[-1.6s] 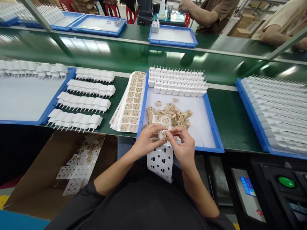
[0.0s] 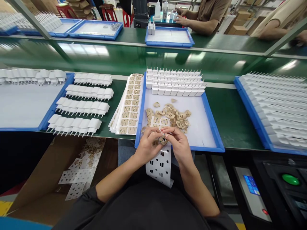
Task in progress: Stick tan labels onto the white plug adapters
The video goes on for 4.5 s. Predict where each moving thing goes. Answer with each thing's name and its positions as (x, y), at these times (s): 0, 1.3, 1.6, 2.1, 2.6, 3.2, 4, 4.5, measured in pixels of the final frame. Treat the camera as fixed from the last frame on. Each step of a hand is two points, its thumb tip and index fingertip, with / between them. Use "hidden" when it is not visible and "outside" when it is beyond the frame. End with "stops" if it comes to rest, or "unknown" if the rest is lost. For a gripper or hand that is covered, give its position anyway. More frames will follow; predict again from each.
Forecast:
white plug adapter: (162, 138) (103, 122) (105, 122) (103, 124) stops
white plug adapter: (155, 89) (155, 89) (155, 89) (155, 89) (155, 89) (154, 89) (165, 131) (165, 132)
tan label: hidden hidden hidden (160, 144) (161, 151) (162, 150) (162, 151) (163, 153)
left hand: (163, 141)/(164, 136) (111, 122)/(108, 113) (109, 121)/(105, 113) (158, 151)/(160, 142) (159, 166)/(161, 141) (155, 93)/(159, 85) (164, 135)/(162, 123) (168, 139)/(165, 129)
right hand: (165, 134)/(163, 133) (162, 139)/(160, 136) (162, 140)/(160, 137) (162, 147)/(161, 143) (165, 147)/(165, 149) (167, 145)/(167, 149) (166, 148)/(165, 150) (169, 148)/(169, 150)

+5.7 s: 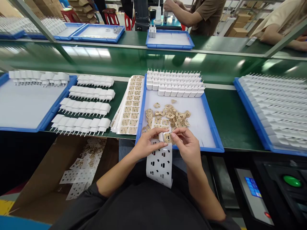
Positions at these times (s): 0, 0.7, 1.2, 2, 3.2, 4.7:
white plug adapter: (164, 137) (166, 138) (166, 138) (167, 139) (113, 109) (111, 107)
left hand: (168, 144)/(168, 132) (167, 146)/(166, 134) (167, 145)/(166, 137) (167, 148)/(165, 136) (117, 107)/(113, 104) (160, 150)/(160, 136)
right hand: (172, 134)/(172, 134) (170, 135)/(170, 132) (167, 135)/(167, 134) (170, 135)/(169, 133) (160, 142)/(157, 140) (161, 143)/(162, 141)

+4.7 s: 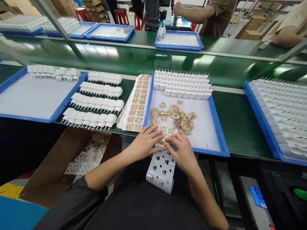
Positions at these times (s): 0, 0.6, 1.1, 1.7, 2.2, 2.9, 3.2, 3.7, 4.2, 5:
white plug adapter: (168, 91) (168, 91) (168, 91) (168, 91) (166, 126) (165, 131) (169, 131) (169, 131) (166, 134) (166, 134)
tan label: hidden hidden (165, 143) (168, 143) (167, 145) (168, 145) (167, 146) (166, 153) (170, 135) (168, 135)
left hand: (164, 149)/(164, 136) (164, 149)/(164, 136) (164, 154)/(164, 130) (169, 91)/(174, 87) (166, 132)/(166, 120) (168, 138)/(167, 128) (171, 139)/(171, 126) (169, 137)/(167, 127) (168, 140)/(171, 129) (168, 140)/(171, 129)
right hand: (165, 142)/(166, 141) (165, 145)/(166, 142) (171, 141)/(170, 144) (174, 141)/(172, 144) (173, 141)/(172, 145) (173, 141)/(172, 143) (171, 143)/(171, 144) (169, 149)/(169, 150) (176, 133)/(177, 133) (173, 133)/(174, 132)

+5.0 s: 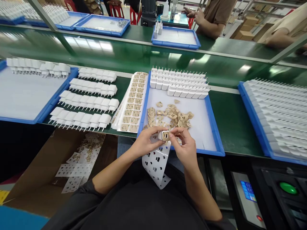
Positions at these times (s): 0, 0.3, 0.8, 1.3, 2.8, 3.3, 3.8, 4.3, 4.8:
white plug adapter: (163, 135) (163, 135) (163, 136) (163, 137) (140, 117) (121, 86) (120, 89) stops
left hand: (165, 141)/(168, 130) (165, 141)/(168, 130) (166, 141)/(167, 131) (164, 140)/(166, 134) (146, 119)/(142, 106) (125, 89)/(121, 83) (163, 141)/(166, 135) (163, 148)/(164, 137) (162, 144)/(164, 134)
right hand: (170, 134)/(171, 133) (167, 134)/(170, 133) (170, 133)/(171, 131) (165, 133)/(165, 132) (160, 139)/(158, 136) (160, 141)/(159, 139) (165, 151)/(161, 149) (167, 145)/(167, 143) (169, 139)/(168, 139)

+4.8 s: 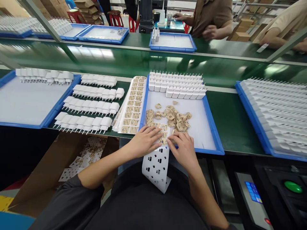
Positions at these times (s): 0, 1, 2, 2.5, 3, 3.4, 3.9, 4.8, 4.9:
white plug adapter: (169, 93) (169, 93) (163, 129) (165, 132) (163, 132) stops
tan label: (164, 141) (162, 141) (164, 141) (168, 138) (168, 137) (165, 134) stops
left hand: (161, 144)/(163, 134) (158, 135)/(163, 124) (164, 134)/(163, 124) (166, 139)/(163, 129) (164, 139)/(165, 127) (165, 140)/(165, 129) stops
right hand: (169, 140)/(168, 139) (167, 141)/(165, 143) (169, 141)/(167, 142) (172, 137)/(173, 134) (172, 135)/(173, 133) (171, 135)/(171, 133) stops

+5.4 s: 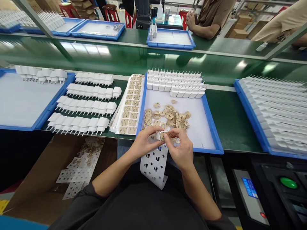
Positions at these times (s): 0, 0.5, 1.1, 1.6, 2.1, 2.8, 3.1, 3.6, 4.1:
white plug adapter: (161, 135) (163, 136) (162, 137) (163, 137) (159, 134) (113, 69) (113, 77) (114, 80) (114, 80)
tan label: (163, 136) (163, 136) (161, 139) (162, 139) (178, 126) hidden hidden hidden hidden
left hand: (165, 141)/(164, 130) (163, 142)/(162, 132) (163, 141)/(162, 135) (164, 143)/(161, 135) (163, 140)/(159, 130) (121, 71)/(117, 69) (122, 72)/(118, 69) (160, 140)/(164, 133) (160, 139)/(163, 130)
right hand: (166, 134)/(168, 134) (170, 131)/(172, 129) (163, 133)/(163, 133) (166, 133)/(164, 131) (182, 123)/(184, 117) (157, 141)/(154, 139) (157, 142)/(154, 142) (161, 147)/(159, 148) (166, 133)/(165, 130)

